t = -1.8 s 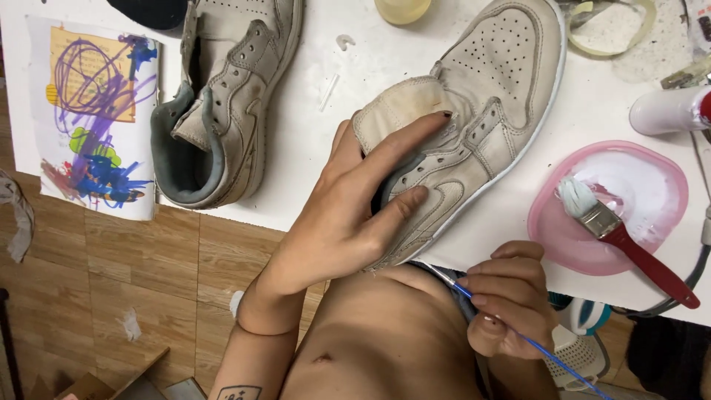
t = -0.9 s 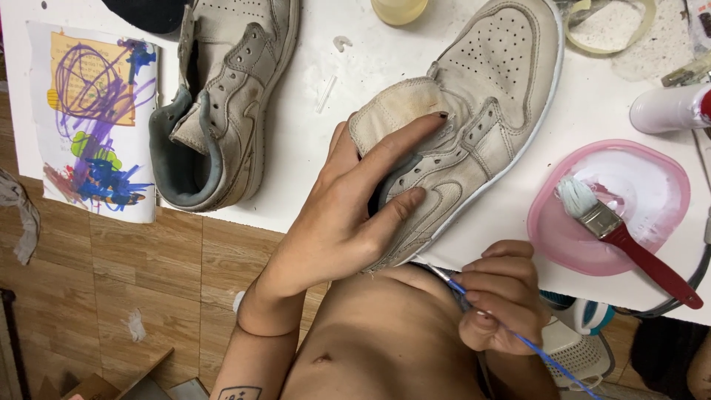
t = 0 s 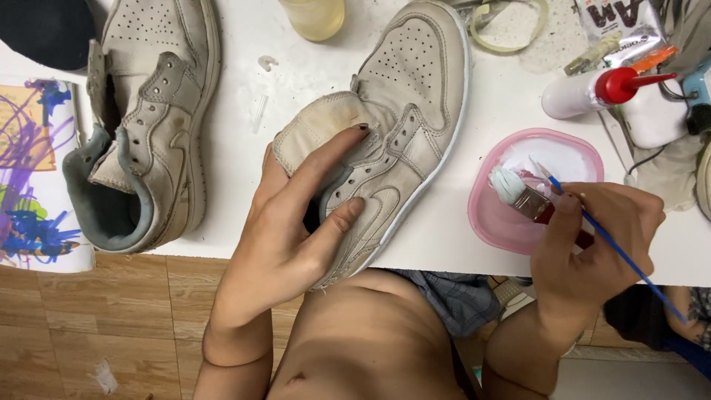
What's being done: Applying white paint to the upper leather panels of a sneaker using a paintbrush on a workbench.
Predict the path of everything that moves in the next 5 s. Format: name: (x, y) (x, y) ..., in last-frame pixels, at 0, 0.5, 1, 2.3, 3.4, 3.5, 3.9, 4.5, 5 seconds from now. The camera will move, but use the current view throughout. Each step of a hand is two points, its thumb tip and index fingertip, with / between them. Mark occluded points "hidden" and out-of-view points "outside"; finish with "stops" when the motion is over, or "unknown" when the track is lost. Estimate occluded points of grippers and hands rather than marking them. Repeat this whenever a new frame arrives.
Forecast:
thin blue paintbrush: (609, 240) (616, 261) (495, 302) (472, 316) (484, 302) (482, 314) stops
right hand: (580, 192)/(566, 192) (604, 233)/(587, 234) (456, 295)/(446, 283) (439, 300)/(435, 288) (453, 293)/(448, 280) (443, 296)/(438, 282) (448, 300)/(441, 285) (442, 301)/(434, 289) (438, 301)/(433, 287)

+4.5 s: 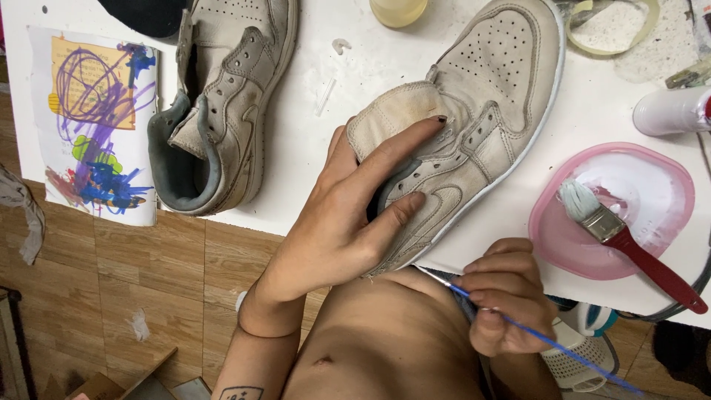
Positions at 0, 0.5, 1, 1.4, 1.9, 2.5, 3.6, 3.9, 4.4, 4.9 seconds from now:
beige sneaker with white-painted sole: (463, 142) (464, 142) (462, 143) (462, 143) (463, 142) (463, 143) (487, 150) (466, 187) (428, 201) (366, 226)
thin blue paintbrush: (527, 329) (527, 332) (513, 334) (515, 331) (530, 326) (505, 336) (606, 365) (625, 367) (630, 346) (623, 354)
left hand: (416, 196)/(432, 125) (417, 196)/(433, 128) (415, 196)/(432, 127) (416, 196)/(432, 127) (415, 197)/(431, 128) (416, 196)/(432, 128) (441, 223)/(469, 154) (359, 225)/(451, 168) (342, 262)/(321, 237) (266, 230)/(291, 215)
right hand: (487, 312)/(478, 298) (484, 310)/(477, 296) (474, 313)/(464, 301) (476, 313)/(468, 299) (488, 310)/(479, 296) (466, 317)/(456, 305) (572, 337)/(554, 323) (597, 340)/(574, 325) (604, 321)/(590, 307) (598, 325)/(589, 314)

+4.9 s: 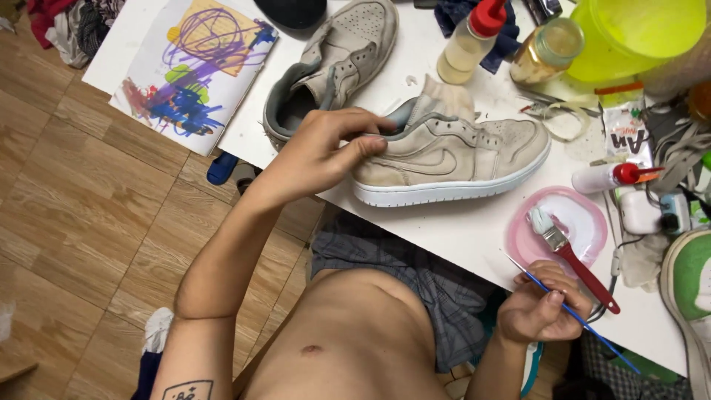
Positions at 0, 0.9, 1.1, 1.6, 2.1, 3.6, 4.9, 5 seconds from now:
beige sneaker with white-painted sole: (450, 156) (449, 153) (448, 156) (450, 155) (447, 154) (469, 149) (452, 158) (451, 161)
thin blue paintbrush: (571, 311) (568, 311) (567, 311) (567, 310) (569, 315) (582, 307) (668, 264) (659, 262)
wide red-handled paintbrush: (568, 254) (568, 254) (568, 254) (568, 254) (568, 254) (575, 249) (596, 239) (596, 239)
pink plastic paint tray: (557, 231) (557, 231) (557, 231) (557, 231) (557, 231) (561, 230) (579, 220) (579, 220)
left hand: (384, 140)/(388, 146) (393, 165)/(390, 160) (392, 180)/(391, 173) (376, 176)/(389, 169) (407, 176)/(410, 179) (456, 148)/(474, 147) (449, 177)/(467, 170) (450, 181)/(466, 172)
right hand: (557, 289)/(549, 287) (553, 292)/(545, 288) (553, 291)/(545, 287) (553, 289)/(545, 287) (552, 291)/(545, 286) (568, 284)/(563, 283) (635, 236)/(631, 242) (636, 239)/(630, 244)

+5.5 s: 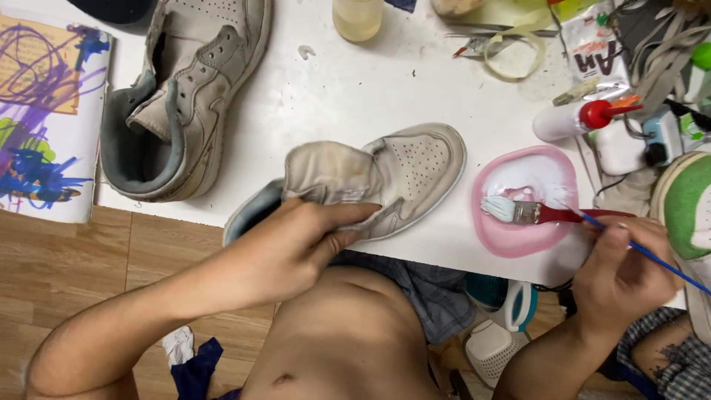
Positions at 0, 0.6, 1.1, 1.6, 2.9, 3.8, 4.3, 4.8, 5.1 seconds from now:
beige sneaker with white-painted sole: (350, 198) (351, 186) (350, 179) (356, 177) (355, 176) (353, 176) (350, 177) (350, 179) (354, 175)
thin blue paintbrush: (644, 251) (525, 262) (534, 238) (501, 237) (495, 241) (496, 244) (636, 256) (619, 225) (595, 242)
left hand: (356, 234)/(381, 209) (347, 225)/(372, 191) (353, 226)/(370, 187) stops
right hand: (609, 220)/(596, 223) (503, 255)/(494, 250) (497, 217)/(492, 214) (470, 208)/(467, 202) (463, 209)/(457, 205) (463, 212)/(455, 209) (620, 227)/(617, 249) (588, 186)/(589, 192) (590, 232)/(567, 224)

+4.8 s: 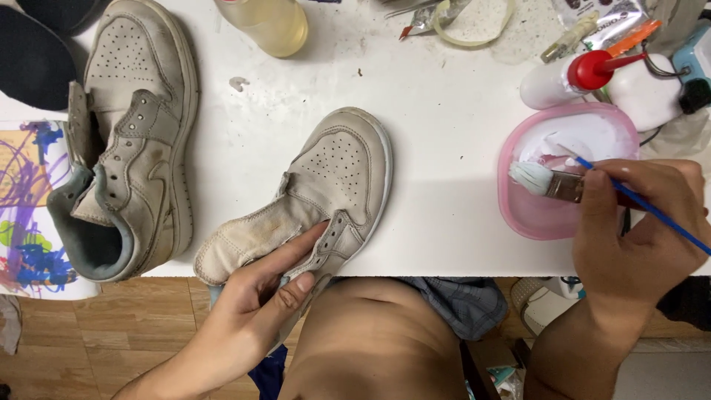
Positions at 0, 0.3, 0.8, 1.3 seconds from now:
thin blue paintbrush: (648, 207) (621, 229) (468, 266) (467, 271)
right hand: (598, 162)/(603, 168) (611, 219)/(584, 207) (436, 233)/(433, 225) (431, 235)/(429, 229)

